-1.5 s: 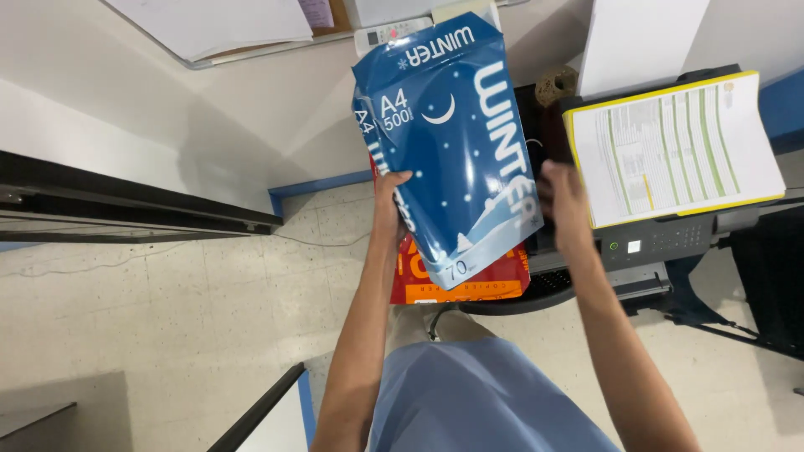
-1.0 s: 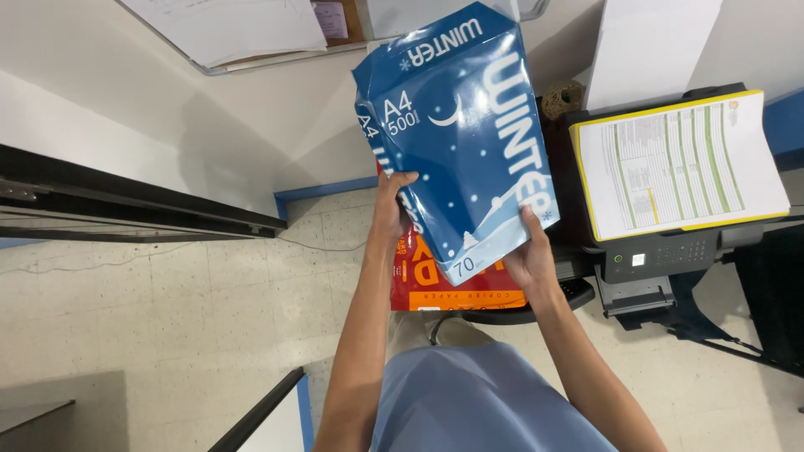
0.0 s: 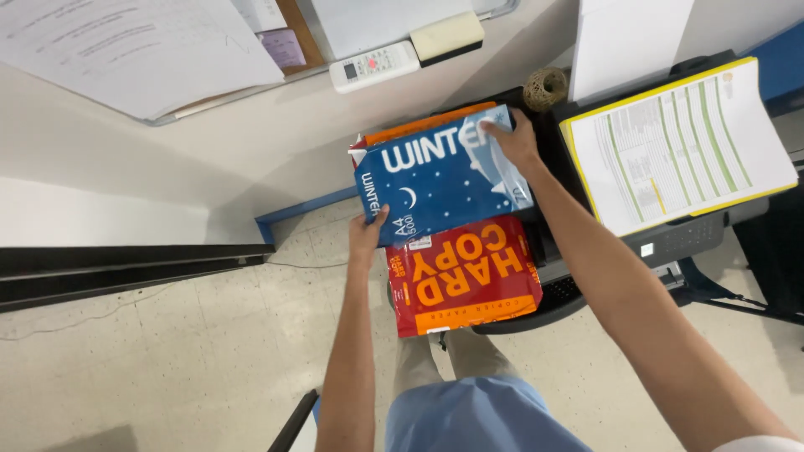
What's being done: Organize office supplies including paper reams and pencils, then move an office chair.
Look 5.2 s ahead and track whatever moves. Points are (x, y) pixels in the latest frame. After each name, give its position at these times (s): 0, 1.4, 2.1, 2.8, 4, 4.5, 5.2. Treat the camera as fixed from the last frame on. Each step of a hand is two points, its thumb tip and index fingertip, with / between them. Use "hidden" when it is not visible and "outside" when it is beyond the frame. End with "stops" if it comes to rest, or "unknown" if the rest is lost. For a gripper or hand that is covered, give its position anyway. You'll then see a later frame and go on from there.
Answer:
blue Winter A4 paper ream: (442, 176) (439, 154) (437, 151) (444, 151) hidden hidden hidden
red Hard Copy paper ream: (462, 274) (462, 274) (462, 274) (456, 274) (436, 161) stops
left hand: (388, 210)/(389, 212) (390, 185)/(388, 195) (386, 199)/(382, 202) (427, 266)/(423, 257) (386, 174)/(374, 170) (385, 171)/(364, 170) (414, 141)/(388, 111)
right hand: (481, 128)/(502, 115) (490, 97)/(499, 93) (493, 121)/(513, 99) (511, 244)/(525, 247) (498, 152)/(515, 135) (503, 149)/(522, 129) (468, 183)/(465, 198)

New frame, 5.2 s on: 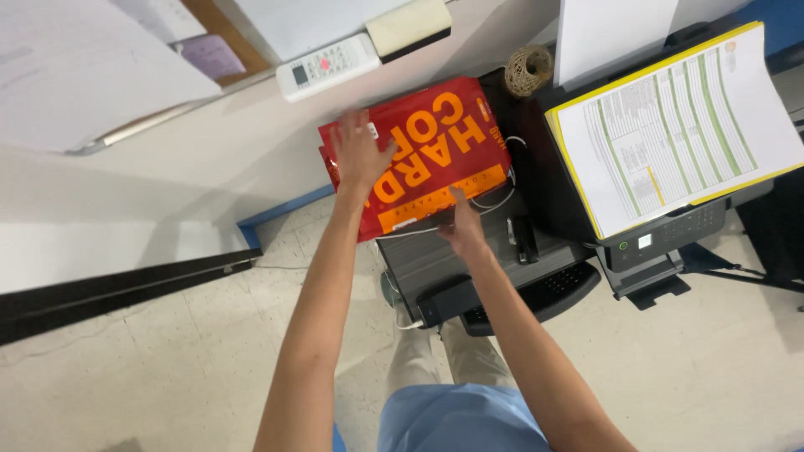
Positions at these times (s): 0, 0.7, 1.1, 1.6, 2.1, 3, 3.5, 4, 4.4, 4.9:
red Hard Copy paper ream: (421, 157) (419, 159) (416, 155) (408, 154) (408, 154) (408, 154) (408, 154) (407, 155) (408, 156) (408, 143)
white charging cable: (433, 230) (433, 230) (436, 224) (437, 225) (437, 233) (449, 230) (448, 242) (460, 245) stops
left hand: (394, 145)/(362, 114) (411, 138)/(382, 121) (399, 115)/(378, 103) (353, 238)/(368, 240) (372, 254)/(378, 252) (374, 265)/(382, 268) (330, 213)/(341, 214) (313, 147)/(332, 147) (316, 137)/(334, 135) (380, 131)/(376, 113)
right hand: (455, 186)/(453, 200) (447, 184)/(446, 186) (466, 197)/(464, 203) (479, 207)/(473, 209) (486, 203)/(483, 205) (481, 209)/(477, 212) (475, 203)/(470, 206) (462, 49)/(481, 51) (459, 51)/(470, 53) (536, 58)/(533, 52)

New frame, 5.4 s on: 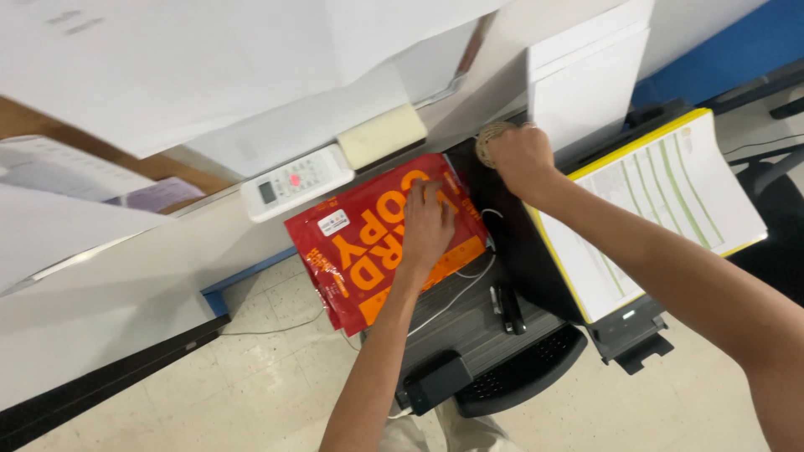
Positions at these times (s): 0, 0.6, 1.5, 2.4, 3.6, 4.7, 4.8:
yellow pencil: hidden (628, 112) (640, 206) (663, 225) (493, 287) (404, 376) (409, 371)
left hand: (446, 205)/(440, 184) (477, 165)/(464, 132) (499, 169)/(502, 123) (496, 162)/(490, 119) (483, 292)/(504, 261) (417, 390)/(405, 385) (422, 387)/(409, 382)
right hand: (511, 164)/(508, 163) (668, 140)/(671, 129) (698, 218)/(700, 211) (722, 241)/(719, 234) (560, 288)/(549, 287) (510, 337)/(517, 335) (510, 337)/(518, 335)

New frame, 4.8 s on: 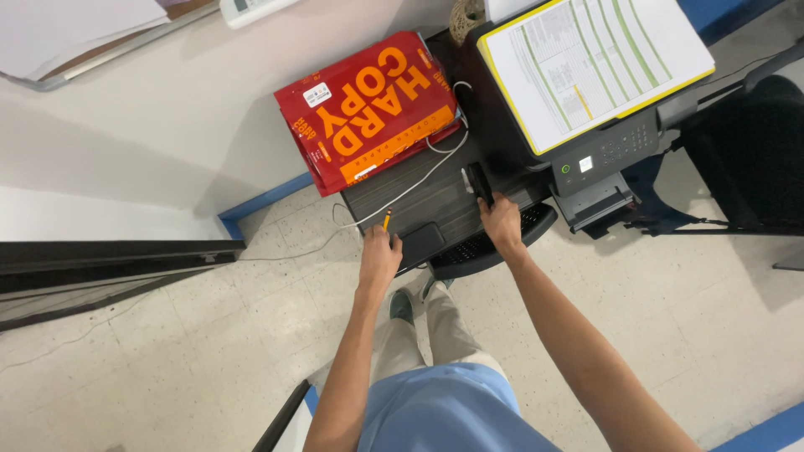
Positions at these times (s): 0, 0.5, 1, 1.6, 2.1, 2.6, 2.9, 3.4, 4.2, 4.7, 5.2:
yellow pencil: (386, 223) (412, 223) (411, 235) (394, 242) (343, 248) (409, 261) (570, 294) outside outside outside outside
black stapler: (477, 185) (474, 184) (470, 173) (473, 173) (472, 168) (472, 168) (472, 168) (472, 168) hidden hidden hidden
left hand: (396, 235)/(385, 233) (425, 246)/(406, 229) (420, 262)/(404, 236) (411, 271)/(390, 236) (358, 252)/(357, 247) (406, 237)/(424, 248) (587, 277)/(595, 273) outside outside outside outside
right hand: (480, 199)/(489, 200) (480, 198)/(489, 197) (476, 186)/(484, 185) (477, 194)/(498, 177) (512, 247)/(512, 235) (517, 258)/(509, 249) (582, 307)/(568, 292) outside outside outside outside

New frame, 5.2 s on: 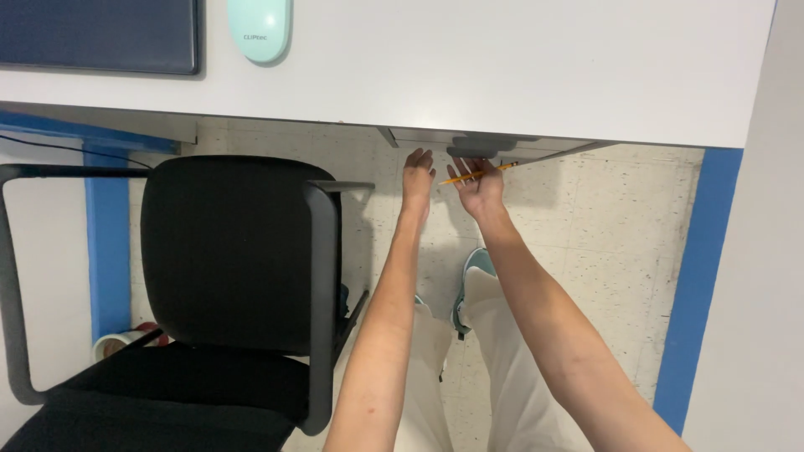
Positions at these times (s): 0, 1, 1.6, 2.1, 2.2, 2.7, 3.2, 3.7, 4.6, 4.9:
yellow pencil: (479, 173) (497, 263) (466, 162) (445, 183) (443, 185) hidden hidden hidden hidden hidden
grey desk drawer: (475, 151) (474, 195) (474, 195) (474, 195) (474, 195) (472, 195) (471, 173) (483, 146) (486, 131) (486, 131)
left hand: (426, 156)/(421, 148) (418, 209)/(413, 222) (437, 166)/(437, 158) (403, 179)/(394, 170) (398, 186)/(388, 185) (416, 214)/(435, 213) (421, 183)/(437, 184) (416, 146)/(449, 142) outside unknown
right hand: (486, 157)/(472, 150) (501, 255)/(484, 252) (504, 163)/(497, 160) (477, 191)/(475, 187) (473, 193)/(470, 190) (476, 196)/(471, 191) (512, 176)/(506, 173) (518, 172)/(523, 146) outside unknown

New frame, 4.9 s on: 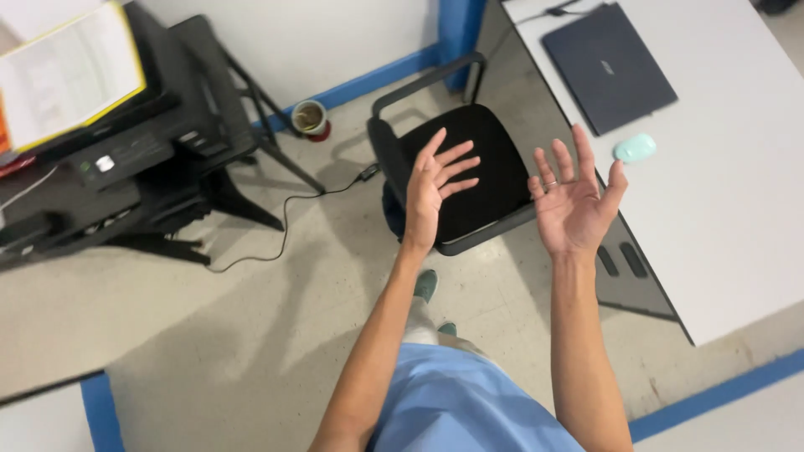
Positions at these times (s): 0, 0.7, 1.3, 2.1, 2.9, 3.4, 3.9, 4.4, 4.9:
black office chair: (459, 169) (459, 169) (459, 169) (459, 169) (483, 152) (510, 140) (538, 127) (538, 120) (538, 120)
left hand: (425, 160)/(441, 129) (236, 74)/(272, 38) outside (397, 140)/(394, 150) (428, 135)/(427, 135) (474, 111)/(473, 109) (522, 91)/(517, 90) (519, 79)/(500, 87) outside
right hand: (617, 166)/(572, 130) (520, 86)/(479, 41) (508, 25)/outside (421, 182)/(398, 220) (455, 185)/(450, 190) (509, 167)/(502, 170) (561, 144)/(551, 150) (578, 117)/(553, 135) outside

